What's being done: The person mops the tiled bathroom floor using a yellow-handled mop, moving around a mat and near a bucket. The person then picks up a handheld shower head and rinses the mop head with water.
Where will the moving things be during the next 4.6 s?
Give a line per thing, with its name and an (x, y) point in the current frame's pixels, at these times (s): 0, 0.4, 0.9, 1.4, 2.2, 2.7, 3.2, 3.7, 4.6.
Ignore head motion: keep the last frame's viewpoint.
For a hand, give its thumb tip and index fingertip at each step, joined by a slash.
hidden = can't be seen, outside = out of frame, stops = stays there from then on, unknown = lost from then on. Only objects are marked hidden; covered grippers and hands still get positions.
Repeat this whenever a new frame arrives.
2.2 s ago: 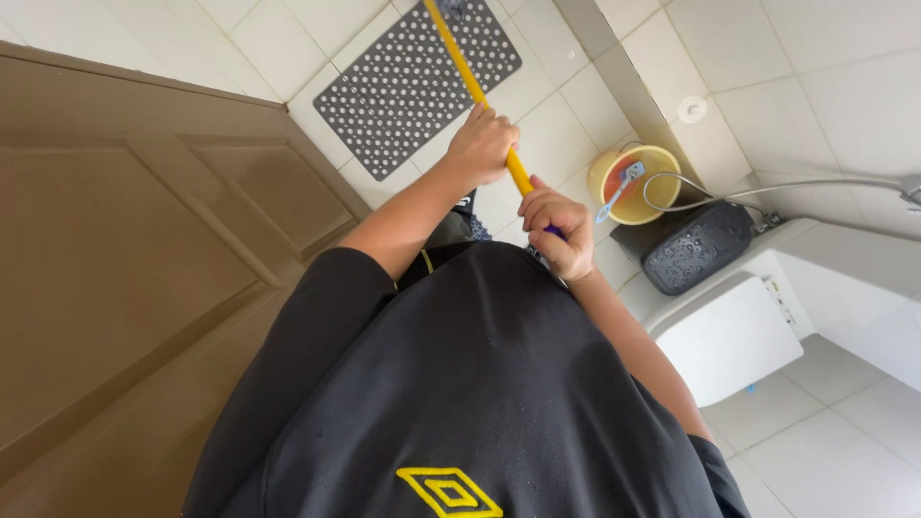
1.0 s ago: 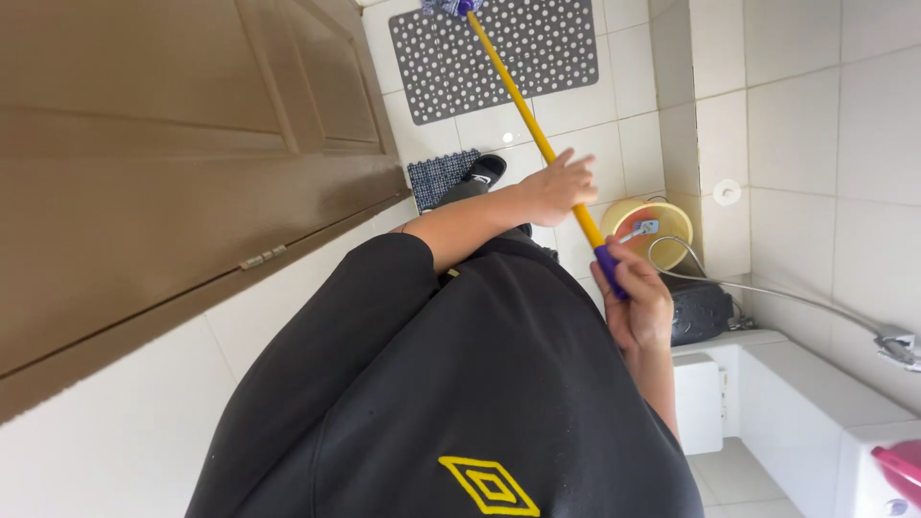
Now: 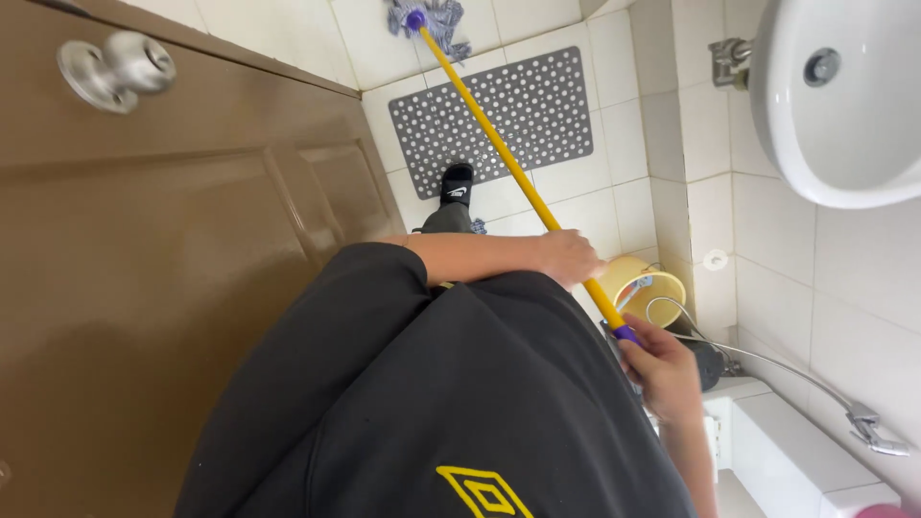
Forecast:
yellow-handled string mop: (497, 144) (464, 68) outside outside (521, 26) (621, 158) (618, 72) (625, 18) (636, 57)
left hand: (575, 280)/(580, 275) (540, 185)/(545, 185) (488, 67)/(484, 7) (477, 78)/(501, 16) (584, 153)/(577, 110) (640, 276)/(643, 263) (609, 207)/(642, 180) (586, 164)/(627, 112) (572, 222)/(597, 182)
right hand: (625, 343)/(624, 318) (573, 228)/(579, 211) (526, 58)/(526, 45) (634, 189)/(647, 165) (609, 177)/(615, 165) (676, 334)/(691, 318) (625, 239)/(634, 229) (657, 208)/(661, 202) (645, 197)/(649, 193)

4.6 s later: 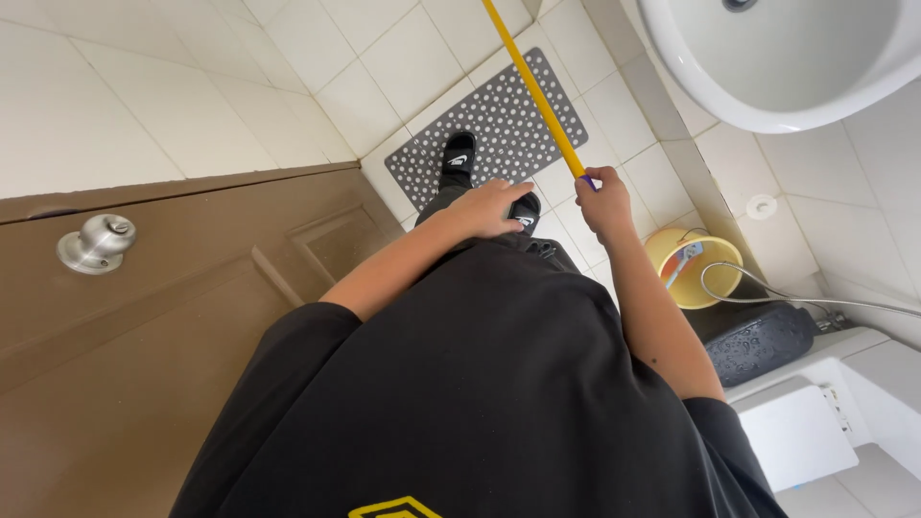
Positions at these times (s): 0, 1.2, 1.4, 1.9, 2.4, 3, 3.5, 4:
yellow-handled string mop: (518, 60) outside outside (562, 170) (478, 28) (443, 38) (554, 144) (368, 15)
left hand: (519, 230)/(532, 185) (448, 206)/(440, 158) (438, 203)/(426, 159) (518, 209)/(521, 168) (453, 205)/(450, 170) (452, 197)/(446, 164) (504, 194)/(505, 158) (438, 162)/(434, 125)
right hand: (580, 184)/(589, 177) (491, 83)/(500, 68) (523, 102)/(533, 89) (661, 344)/(672, 323) (586, 156)/(596, 126) (552, 178)/(561, 147) (710, 284)/(718, 255) (482, 110)/(485, 81)

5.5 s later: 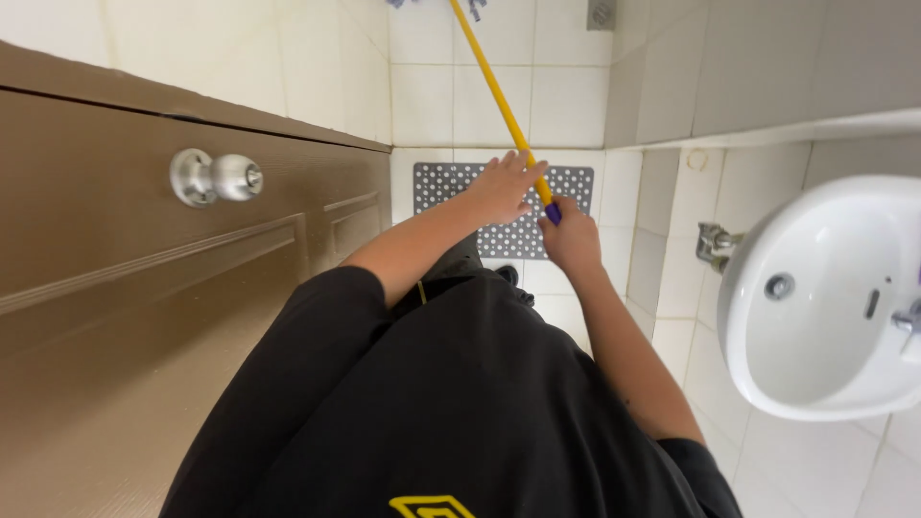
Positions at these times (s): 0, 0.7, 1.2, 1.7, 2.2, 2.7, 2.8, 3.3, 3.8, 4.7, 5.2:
yellow-handled string mop: (492, 86) (519, 187) (544, 266) (467, 67) (503, 123) (583, 295) (573, 293) (539, 179) (522, 65) (600, 345) (584, 396)
left hand: (529, 214)/(545, 168) (555, 283)/(585, 243) (552, 365)/(584, 344) (513, 167)/(511, 150) (560, 234)/(562, 222) (622, 432)/(619, 408) (608, 431)/(604, 407) (541, 291)/(546, 282) (522, 169)/(526, 158) (586, 450)/(583, 432) (566, 500)/(562, 491)
right hand: (545, 223)/(560, 202) (588, 364)/(602, 335) (624, 446)/(632, 434) (507, 188)/(519, 172) (571, 256)/(577, 238) (643, 453)/(650, 441) (629, 453)/(635, 444) (547, 327)/(563, 312) (513, 198)/(534, 177) outside/(617, 505) outside

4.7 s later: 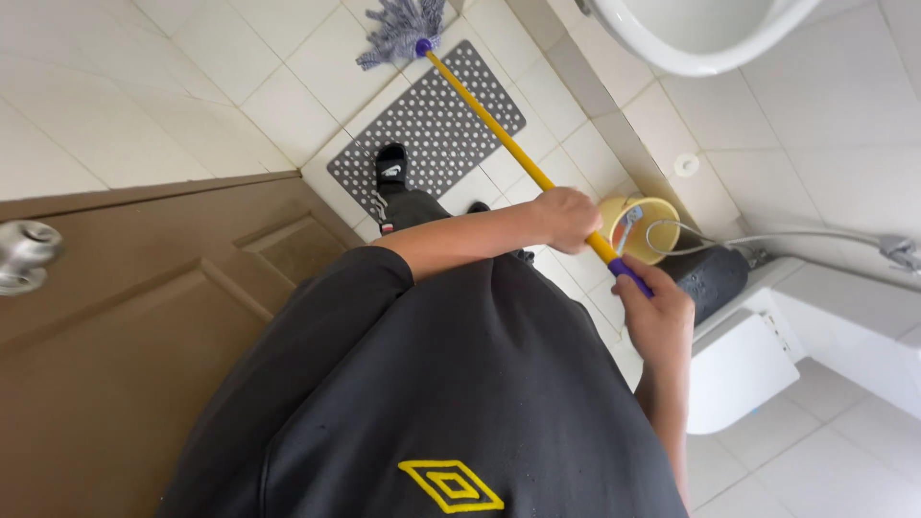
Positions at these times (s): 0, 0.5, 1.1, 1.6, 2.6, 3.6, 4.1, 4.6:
yellow-handled string mop: (507, 141) (526, 196) (501, 175) (608, 248) (659, 288) (632, 206) (636, 252) (661, 304)
left hand: (586, 246)/(573, 235) (593, 299)/(586, 296) (575, 257)/(563, 245) (659, 352)/(656, 323) (664, 381)/(664, 376) (633, 248)/(640, 237) (668, 303)/(676, 292) (706, 356)/(679, 352)
right hand: (620, 280)/(625, 259) (653, 354)/(656, 338) (599, 334)/(604, 280) (798, 420)/(773, 417) (724, 468)/(727, 480) (680, 314)/(680, 306) (765, 419)/(771, 409) (779, 497)/(800, 490)

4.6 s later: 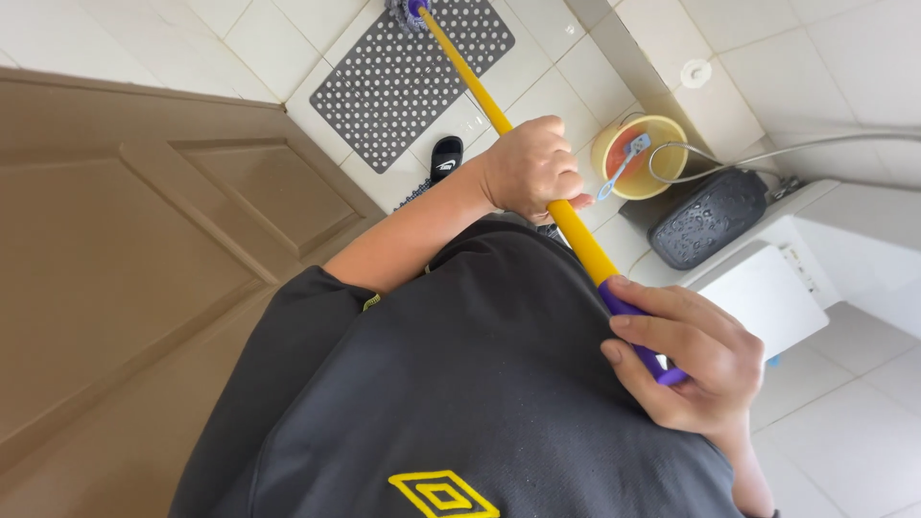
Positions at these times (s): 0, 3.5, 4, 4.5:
yellow-handled string mop: (486, 104) outside hidden hidden
left hand: (587, 198)/(547, 191) (588, 251)/(622, 214) (560, 284)/(567, 241) (531, 255)/(534, 215)
right hand: (614, 330)/(628, 313) outside unknown

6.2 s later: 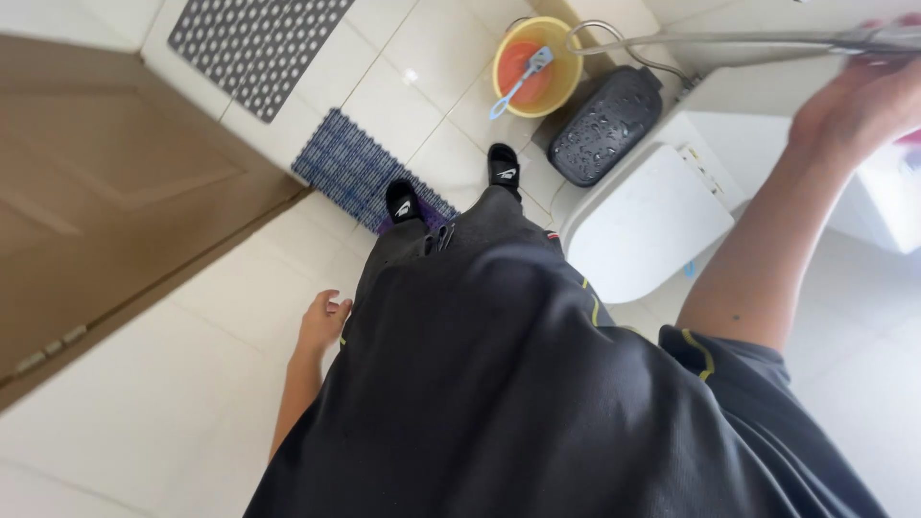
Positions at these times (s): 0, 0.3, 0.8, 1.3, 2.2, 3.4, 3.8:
chrome handheld sprayer with hose: hidden (794, 211) (635, 213) (583, 204) (536, 204) (501, 179) (525, 178)
left hand: (350, 302)/(335, 295) (302, 253)/(290, 239) (318, 256)/(309, 242) (349, 298)/(336, 287) (347, 302)/(335, 290) (428, 164)/(419, 149) (452, 188)/(438, 170)

